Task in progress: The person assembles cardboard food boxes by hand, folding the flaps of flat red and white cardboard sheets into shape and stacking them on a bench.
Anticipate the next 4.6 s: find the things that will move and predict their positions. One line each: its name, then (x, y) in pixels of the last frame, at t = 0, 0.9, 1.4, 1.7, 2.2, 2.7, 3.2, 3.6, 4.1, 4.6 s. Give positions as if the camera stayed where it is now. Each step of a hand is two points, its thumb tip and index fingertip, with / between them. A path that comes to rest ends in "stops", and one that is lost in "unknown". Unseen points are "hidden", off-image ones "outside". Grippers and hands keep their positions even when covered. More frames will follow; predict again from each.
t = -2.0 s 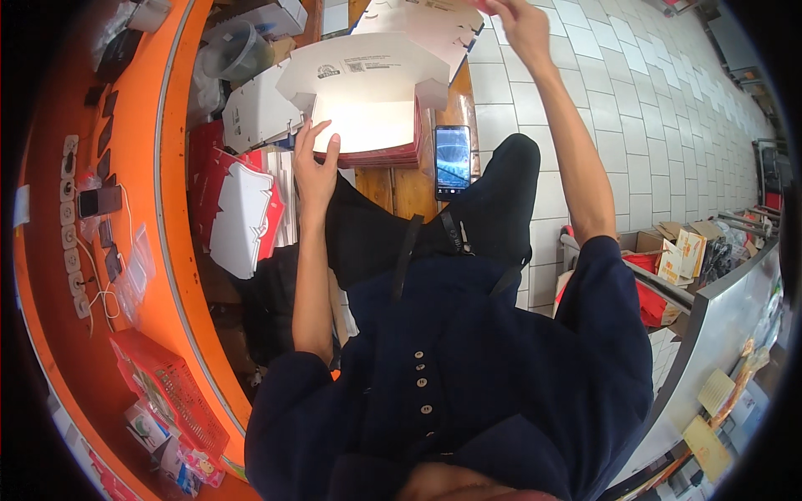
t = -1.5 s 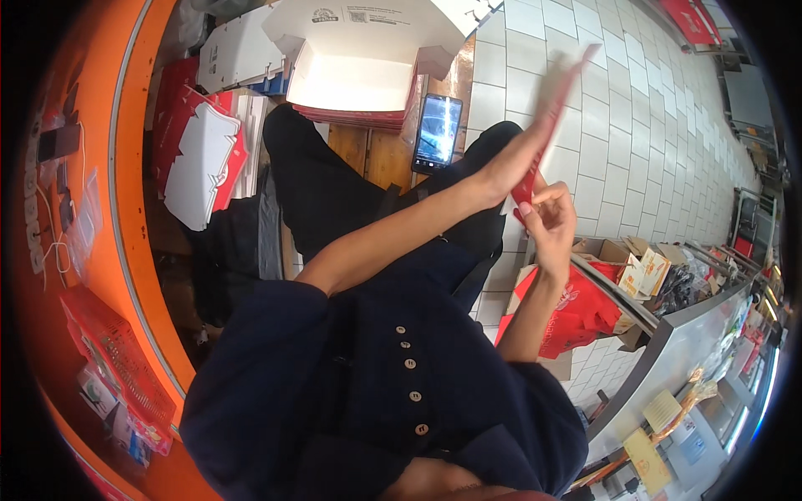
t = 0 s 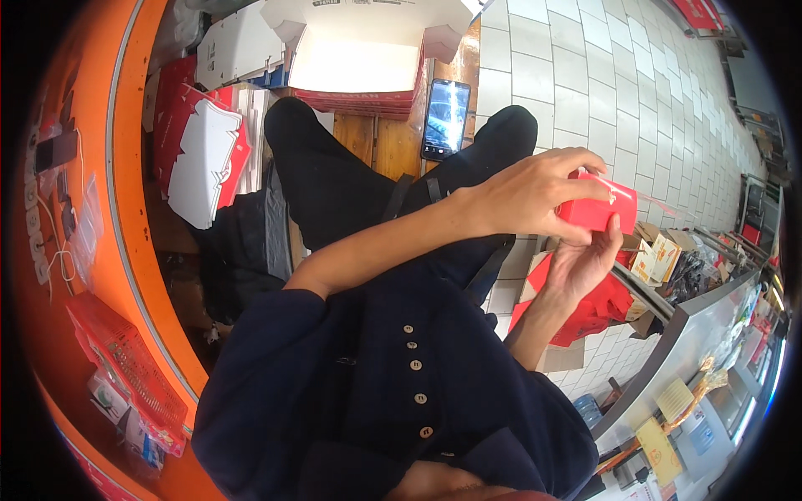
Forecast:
red and white cardboard food box: (599, 204) (605, 209) (601, 184) (606, 208) (548, 158) (567, 166) (619, 196) (590, 201) (584, 221) (583, 242)
left hand: (584, 234)/(599, 204) (593, 234)/(615, 193) (588, 181)/(571, 110) (579, 187)/(572, 164) (558, 214)/(564, 194) (599, 208)/(601, 192) (586, 282)/(592, 279) (592, 249)/(620, 227) (588, 224)/(601, 187) (535, 194)/(559, 157)
right hand: (619, 221)/(608, 194) (629, 232)/(622, 206) (631, 220)/(620, 198) (604, 218)/(610, 210) (641, 245)/(607, 231) (621, 220)/(611, 207) (654, 231)/(652, 219) (642, 231)/(625, 205) (631, 229)/(610, 214) (628, 247)/(643, 216)

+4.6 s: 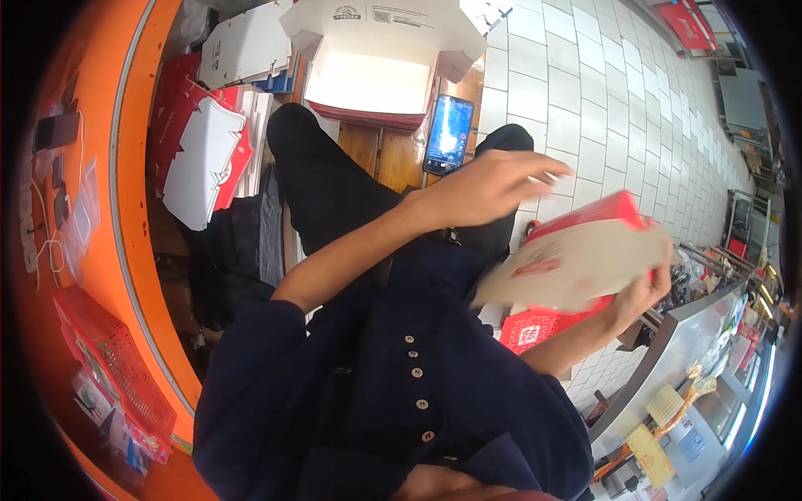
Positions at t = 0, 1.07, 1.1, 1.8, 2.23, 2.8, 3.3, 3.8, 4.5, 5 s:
red and white cardboard food box: (579, 253) (380, 46) (381, 47) (373, 57) (373, 60) (373, 65) (376, 69) (381, 57) stops
left hand: (539, 207)/(561, 174) (331, 82)/(315, 47) (332, 83)/(315, 49) (319, 100)/(311, 87) (322, 108)/(304, 107) (324, 68)/(320, 44) (326, 58)/(318, 43) (320, 66)/(310, 50) (327, 122)/(317, 95) (334, 130)/(326, 102)
right hand: (621, 257)/(634, 229) (415, 103)/(451, 32) (415, 103)/(451, 33) (426, 106)/(435, 75) (426, 112)/(427, 85) (421, 82)/(436, 72) (452, 74)/(463, 56) (461, 64)/(470, 50) (429, 43)/(427, 21) (426, 60)/(421, 44)

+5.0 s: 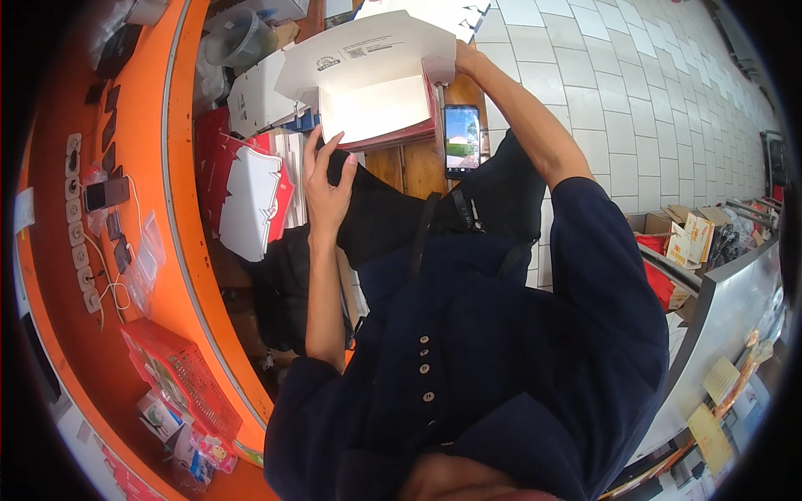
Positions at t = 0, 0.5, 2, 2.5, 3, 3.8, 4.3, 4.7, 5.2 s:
red and white cardboard food box: (436, 16) (429, 8) (591, 103) (668, 217) (687, 196) (631, 214) (610, 207) (620, 225) (604, 221)
left hand: (353, 157)/(341, 135) (360, 161)/(352, 141) (484, 115)/(477, 93) (640, 230)/(648, 165) (631, 205)/(623, 145) (606, 230)/(630, 191) (595, 229)/(599, 198) (601, 254)/(624, 214) (592, 254)/(620, 219)
right hand: (429, 72)/(422, 58) (436, 69)/(425, 54) (605, 202)/(611, 167) (592, 305)/(666, 190) (586, 221)/(611, 176) (636, 203)/(628, 184) (632, 202)/(613, 180) (645, 217)/(625, 193) (651, 206)/(640, 193)

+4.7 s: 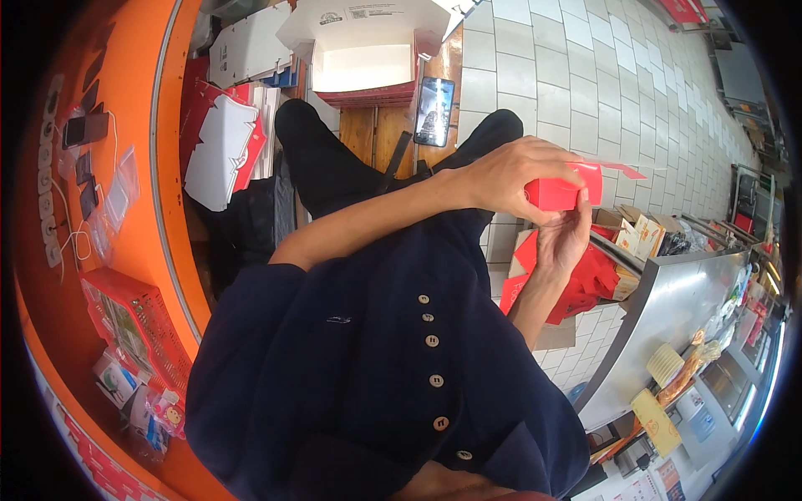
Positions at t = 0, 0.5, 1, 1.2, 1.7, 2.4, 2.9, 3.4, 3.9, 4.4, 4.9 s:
red and white cardboard food box: (568, 187) (556, 184) (558, 172) (564, 170) (555, 186) (510, 117) (515, 118) (557, 179) (561, 177) (557, 155) (546, 74)
left hand: (551, 215)/(573, 183) (542, 217)/(569, 188) (539, 185)/(536, 146) (536, 164)/(523, 112) (527, 176)/(513, 157) (533, 165)/(529, 155) (534, 152)/(533, 139) (520, 205)/(547, 187) (539, 193)/(563, 164) (534, 163)/(551, 122) (422, 32)/outside
right hand: (593, 193)/(577, 172) (599, 186)/(591, 175) (563, 178)/(570, 168) (591, 188)/(599, 184) (564, 199)/(568, 197) (570, 175)/(551, 173) (550, 151)/(547, 143) (600, 172)/(596, 161) (592, 176)/(576, 158) (595, 174)/(580, 165) (597, 47)/(593, 23)

